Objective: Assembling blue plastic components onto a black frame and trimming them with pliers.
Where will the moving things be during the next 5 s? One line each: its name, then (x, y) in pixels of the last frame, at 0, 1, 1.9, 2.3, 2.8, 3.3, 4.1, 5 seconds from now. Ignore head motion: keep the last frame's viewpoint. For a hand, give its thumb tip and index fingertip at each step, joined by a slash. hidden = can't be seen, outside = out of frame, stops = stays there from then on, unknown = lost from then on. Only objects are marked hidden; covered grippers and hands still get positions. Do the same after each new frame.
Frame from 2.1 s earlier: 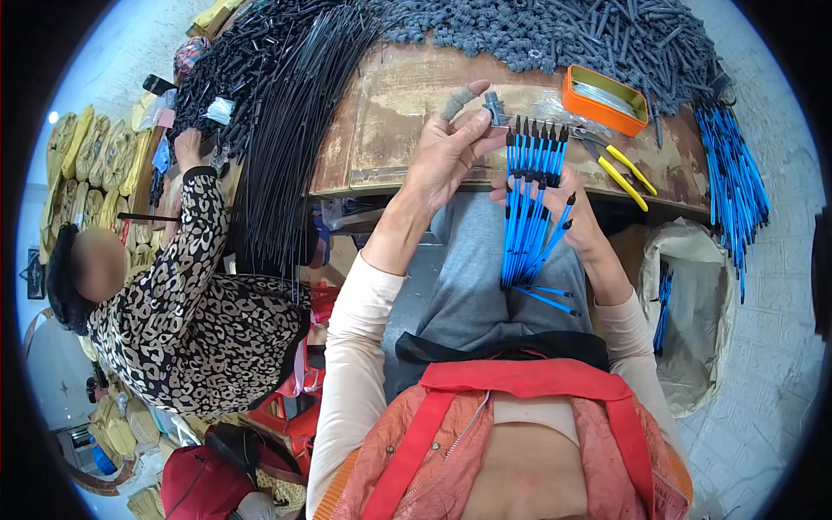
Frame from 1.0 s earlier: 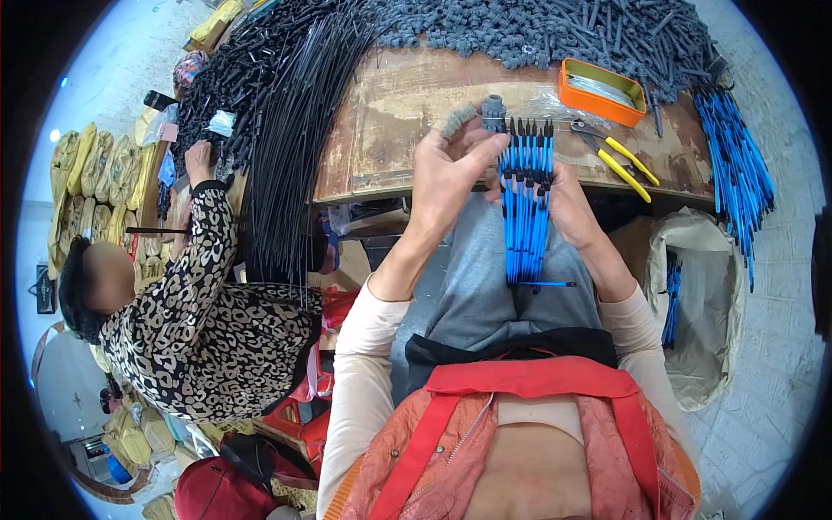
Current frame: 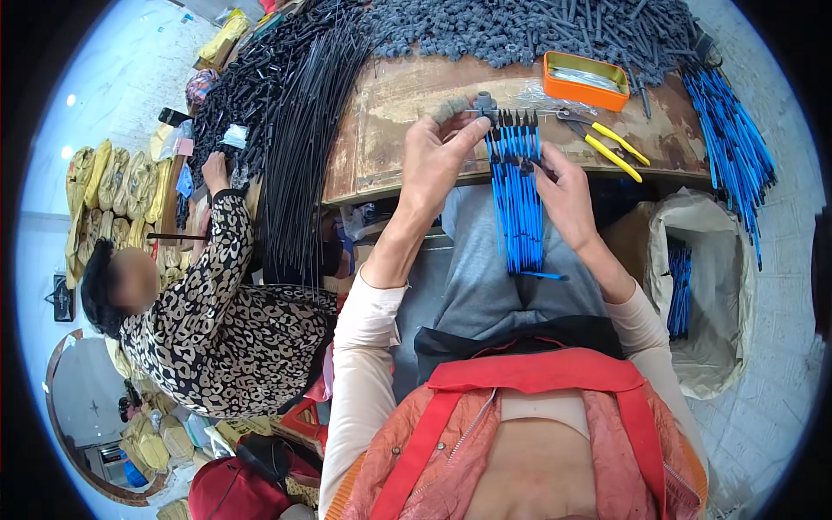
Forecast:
bundle of blue umbrella ribs with black tips: (517, 195) (521, 208) (517, 252) (510, 265) (513, 271) (510, 282) (502, 284) (458, 319)
short grey notched plastic hub: (485, 105) (495, 108) (492, 163) (488, 184) (495, 196) (476, 197) (472, 206) (401, 260)
left hand: (486, 126)/(474, 100) (484, 122)/(493, 111) (478, 176)/(498, 154) (472, 194)/(500, 170) (483, 208)/(488, 192) (476, 210)/(484, 196) (489, 220)/(486, 208) (422, 269)/(422, 256)
right hand: (528, 164)/(518, 148) (528, 162)/(517, 158) (526, 208)/(516, 230) (518, 229)/(519, 241) (515, 241)/(516, 247) (508, 244)/(512, 239) (493, 259)/(497, 258) (451, 295)/(456, 285)

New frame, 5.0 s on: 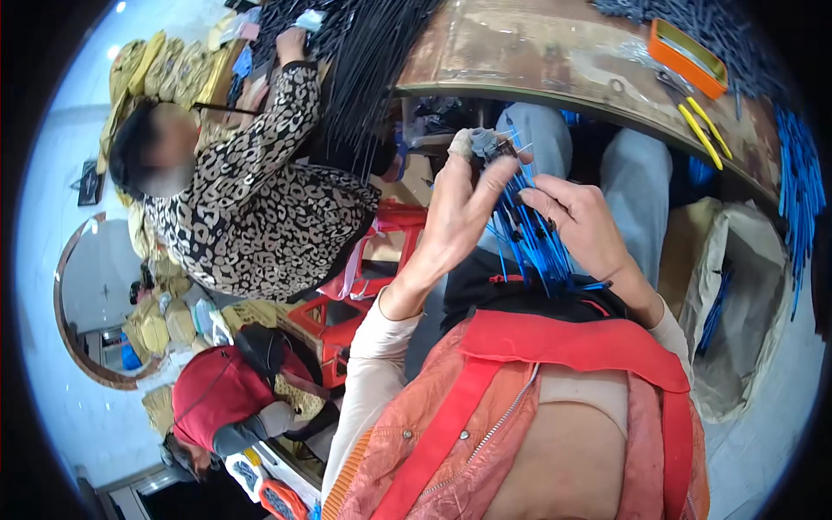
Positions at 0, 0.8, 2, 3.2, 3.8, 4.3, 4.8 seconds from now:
bundle of blue umbrella ribs with black tips: (526, 224) (478, 238) (558, 234) (557, 255) (552, 240) (542, 230) (529, 252)
short grey notched plastic hub: (485, 143) (433, 179) (572, 176) (574, 195) (571, 166) (555, 152) (539, 186)
yellow-handled pliers: (695, 121) (695, 121) (705, 103) (644, 242) (646, 194) (632, 181) (609, 239)
left hand: (507, 156)/(507, 147) (465, 200)/(460, 174) (598, 204)/(590, 187) (591, 226)/(592, 208) (591, 208)/(597, 171) (579, 189)/(582, 156) (560, 230)/(566, 205)
right hand: (526, 196)/(530, 191) (491, 212)/(479, 198) (700, 113)/(704, 103) (643, 275)/(651, 231) (653, 232)/(666, 185) (643, 217)/(664, 194) (624, 239)/(607, 241)

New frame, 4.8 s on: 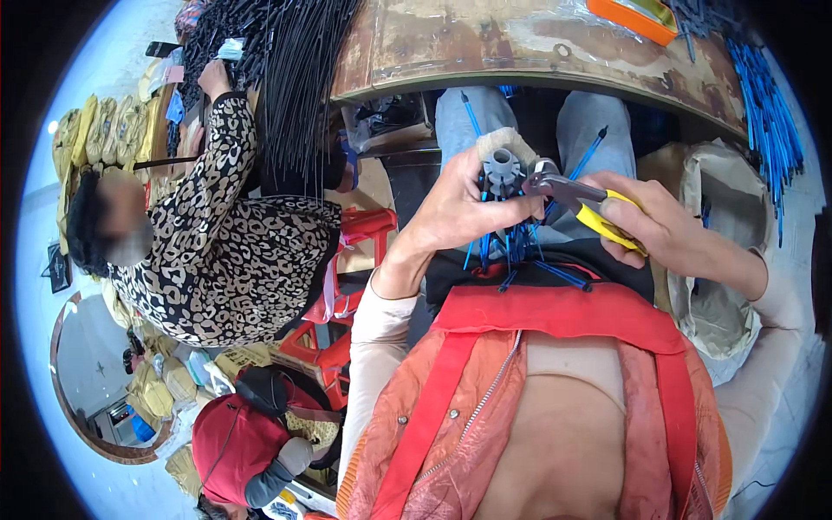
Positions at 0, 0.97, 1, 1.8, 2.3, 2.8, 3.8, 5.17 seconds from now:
bundle of blue umbrella ribs with black tips: (507, 237) (509, 222) (509, 222) (507, 231) (498, 221) (489, 208) (484, 221) (475, 138)
short grey notched plastic hub: (502, 166) (493, 143) (493, 146) (506, 160) (498, 145) (484, 125) (469, 141) hidden
yellow-handled pliers: (588, 205) (587, 178) (585, 180) (595, 203) (594, 193) (583, 171) (573, 172) (617, 62)
left hand: (534, 207)/(535, 180) (536, 191)/(530, 155) (536, 193)/(530, 157) (538, 200)/(545, 156) (548, 205)/(549, 149) (538, 176)/(539, 130) (533, 192)/(512, 162) (333, 118)/(355, 110)
right hand: (604, 202)/(584, 206) (592, 196)/(569, 175) (593, 198)/(570, 178) (613, 256)/(581, 207) (619, 247)/(599, 200) (618, 232)/(608, 199) (580, 186)/(603, 214) (531, 173)/(513, 70)

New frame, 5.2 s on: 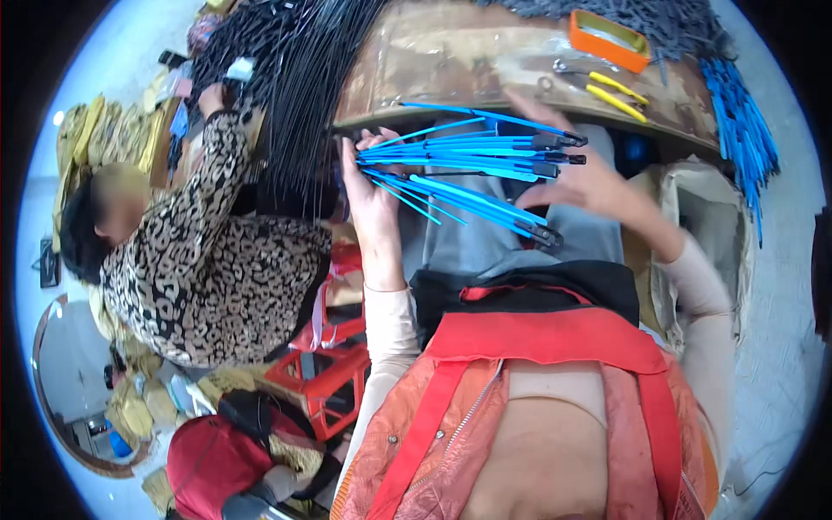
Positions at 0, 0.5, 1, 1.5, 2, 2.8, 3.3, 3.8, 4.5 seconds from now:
bundle of blue umbrella ribs with black tips: (474, 166) (540, 167) (534, 269) (538, 260) (537, 255) (542, 234) (514, 209) (521, 213) (534, 232)
long grey plastic runner with notched head: (662, 71) (662, 71) (662, 71) (662, 71) (662, 71) (662, 71) (662, 71) (667, 63) (520, 82)
left hand: (340, 139)/(362, 134) (414, 170)/(433, 160) (512, 273)/(515, 251) (527, 265)/(526, 251) (524, 244)/(522, 242) (538, 246)/(533, 236) (498, 214)/(510, 197) (502, 218)/(509, 202) (527, 246)/(540, 225)
right hand: (529, 198)/(517, 102) (532, 199)/(534, 156) (547, 268)/(533, 241) (548, 256)/(540, 244) (556, 249)/(546, 240) (558, 230)/(549, 224) (646, 136)/(637, 129) (666, 62)/(674, 68) (524, 92)/(515, 77)

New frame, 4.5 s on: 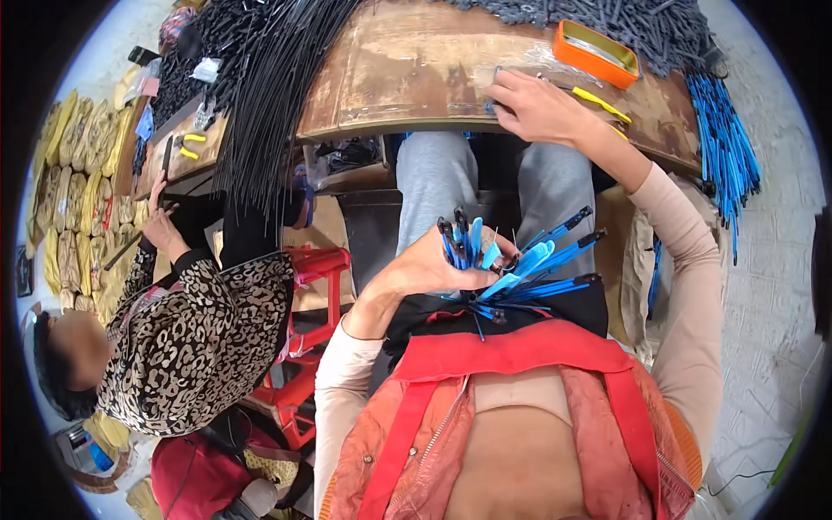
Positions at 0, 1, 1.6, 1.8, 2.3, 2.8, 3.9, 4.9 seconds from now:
bundle of blue umbrella ribs with black tips: (504, 270) (513, 299) (515, 272) (516, 276) (516, 324) (508, 293) (507, 436) (526, 321)
long grey plastic runner with notched head: (494, 99) (512, 269) (524, 248) (526, 255) (524, 318) (515, 285) (505, 443) (538, 310)
left hand: (496, 286)/(510, 262) (499, 309)/(505, 272) (503, 278)/(500, 239) (505, 285)/(495, 252) (506, 333)/(506, 303) (503, 309)/(499, 283) (483, 429)/(488, 411) (464, 333)/(461, 291)
right hand: (497, 110)/(488, 93) (513, 247)/(511, 255) (524, 242)/(517, 234) (523, 253)/(518, 245) (529, 309)/(523, 302) (534, 324)/(519, 265) (509, 449)/(509, 431) (543, 321)/(542, 292)

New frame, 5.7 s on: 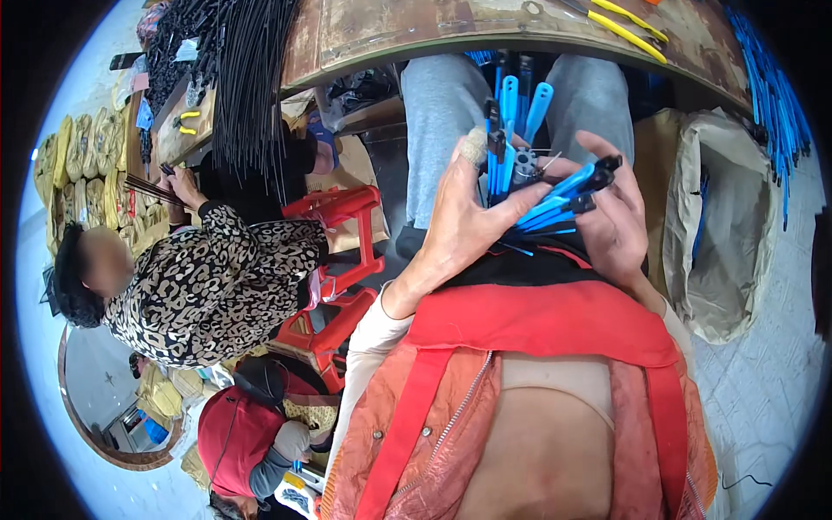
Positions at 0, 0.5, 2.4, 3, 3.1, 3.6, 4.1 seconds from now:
bundle of blue umbrella ribs with black tips: (526, 172) (531, 192) (511, 255) (518, 240) (522, 242) (517, 238) (499, 169)
yellow-handled pliers: (618, 21) (618, 21) (606, 304) (612, 270) (612, 273) (609, 244) (575, 155)
long grey plastic runner with notched head: (525, 165) (530, 191) (495, 248) (504, 233) (510, 238) (505, 231) (490, 166)
left hand: (538, 192)/(514, 149) (539, 218)/(527, 186) (541, 287)/(541, 235) (552, 283)/(548, 222) (554, 284)/(551, 223) (554, 276)/(547, 212) (541, 206)/(529, 146)
right hand: (607, 182)/(575, 133) (541, 216)/(537, 203) (622, 279)/(599, 242) (636, 250)/(599, 205) (634, 250)/(601, 204) (637, 234)/(601, 193) (594, 166)/(556, 120)

